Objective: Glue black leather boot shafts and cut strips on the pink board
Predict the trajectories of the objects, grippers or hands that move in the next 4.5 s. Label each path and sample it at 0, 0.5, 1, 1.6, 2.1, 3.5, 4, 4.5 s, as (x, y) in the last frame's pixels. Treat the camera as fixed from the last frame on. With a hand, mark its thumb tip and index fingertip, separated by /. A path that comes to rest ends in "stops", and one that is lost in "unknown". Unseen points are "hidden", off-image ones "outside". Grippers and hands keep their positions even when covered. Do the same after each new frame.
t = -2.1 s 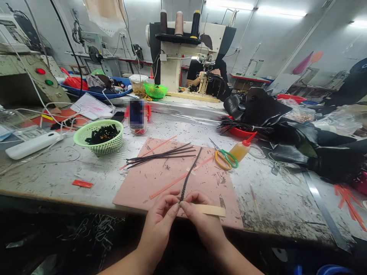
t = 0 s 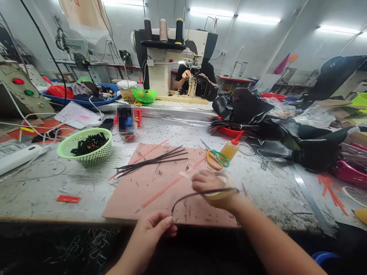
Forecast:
roll of masking tape: (218, 189) (248, 193) (274, 196) (274, 196) (274, 196) (274, 196) (274, 196) hidden
scissors with yellow and green handles: (214, 156) (214, 156) (214, 156) (209, 157) (136, 196) (159, 180) (210, 150) (207, 152)
long black braided cord: (195, 194) (184, 184) (152, 184) (124, 167) (119, 170) (152, 197) (171, 191) (172, 192)
left hand: (176, 216)/(172, 225) (164, 210)/(160, 218) (132, 195)/(128, 205) (112, 188)/(113, 191) (112, 182)/(114, 187) (149, 206)/(148, 205) unknown
right hand: (196, 192)/(194, 198) (255, 174)/(266, 186) (195, 172)/(189, 174) (210, 161)/(215, 154) (134, 204)/(138, 201) (165, 187)/(159, 173) (209, 157)/(207, 147) (206, 151)/(207, 149)

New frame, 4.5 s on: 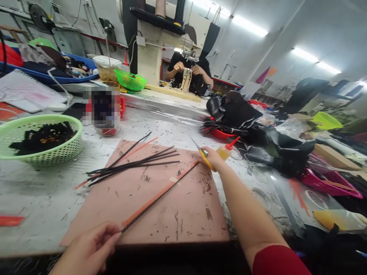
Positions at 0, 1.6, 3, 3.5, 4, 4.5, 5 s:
roll of masking tape: hidden (253, 189) (209, 239) (204, 239) (210, 244) (214, 248) (215, 253)
scissors with yellow and green handles: (202, 155) (215, 164) stops
long black braided cord: (161, 197) hidden (188, 202) (189, 205) (187, 203) (201, 215) (215, 230)
right hand: (201, 153)/(201, 151) (251, 186)/(251, 185) (179, 246)/(183, 243) (174, 248)/(181, 244) (176, 243)/(175, 235) (178, 248)/(180, 250) (188, 269)/outside

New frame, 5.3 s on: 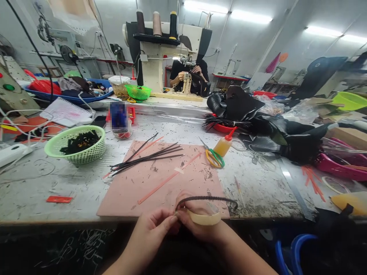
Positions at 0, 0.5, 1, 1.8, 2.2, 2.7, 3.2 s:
roll of masking tape: (204, 214) (236, 165) (254, 176) stops
scissors with yellow and green handles: (212, 156) (212, 156) (209, 151) (177, 215) (144, 195) (147, 168) (139, 185)
long black braided cord: (204, 198) (188, 182) (181, 173) (161, 170) (127, 170) (104, 193) (134, 195)
left hand: (181, 217)/(177, 227) (174, 208)/(169, 217) (173, 200)/(169, 206) (145, 191)/(146, 197) (112, 179)/(114, 183) (107, 192)/(109, 191) (136, 196)/(129, 197)
right hand: (177, 213)/(175, 217) (223, 169)/(217, 169) (218, 159)/(217, 151) (171, 227)/(168, 217) (136, 203)/(135, 201) (149, 169)/(144, 164) (135, 197)/(129, 182)

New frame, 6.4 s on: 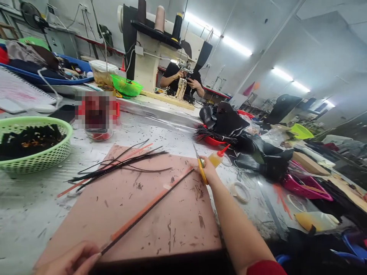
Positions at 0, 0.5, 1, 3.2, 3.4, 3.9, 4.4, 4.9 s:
roll of masking tape: (240, 192) (240, 192) (240, 192) (204, 256) (209, 265) outside outside outside
scissors with yellow and green handles: (200, 165) (197, 162) (200, 166) (206, 174) stops
long black braided cord: (150, 209) (155, 208) (162, 205) (182, 202) (173, 207) (170, 214) (171, 213) (175, 218)
right hand: (196, 169)/(197, 159) (195, 167)/(192, 157) (196, 172)/(195, 163) (171, 249)/(174, 255) (170, 249)/(170, 252) (165, 263)/(170, 255) (163, 262)/(168, 251) (163, 261)/(163, 268)

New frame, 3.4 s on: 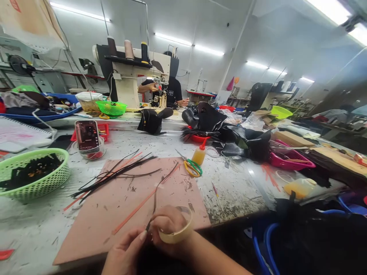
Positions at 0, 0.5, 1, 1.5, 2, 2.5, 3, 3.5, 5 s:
roll of masking tape: (177, 226) (172, 230) (169, 229) (174, 232) (172, 227) (172, 225) (172, 223) (177, 223) (232, 183)
long black braided cord: (156, 197) (152, 201) (153, 201) (156, 204) (166, 210) (173, 211) (174, 199) (172, 208) (119, 186)
left hand: (150, 231)/(148, 232) (143, 233)/(143, 234) (145, 235)/(144, 239) (145, 235)/(144, 240) (149, 241)/(149, 241) (146, 240)/(149, 250) (151, 242)/(151, 250) (154, 246)/(148, 264) (92, 223)/(97, 227)
right hand: (156, 228)/(153, 228) (149, 235)/(155, 232) (146, 234)/(154, 230) (148, 235)/(149, 240) (147, 236)/(150, 240) (149, 237)/(147, 241) (148, 236)/(150, 241) (153, 241)/(151, 247) (187, 175)/(186, 162)

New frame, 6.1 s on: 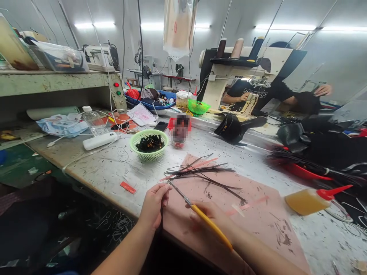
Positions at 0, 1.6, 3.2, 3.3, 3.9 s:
roll of masking tape: outside outside outside (357, 249) outside
scissors with yellow and green handles: (198, 212) (280, 185) (290, 193) stops
long black braided cord: (178, 177) (219, 210) hidden (254, 212) (269, 235)
right hand: (188, 217)/(184, 214) (275, 190)/(270, 178) (355, 227)/(353, 232) (336, 229)/(337, 236) (268, 264)/(272, 267)

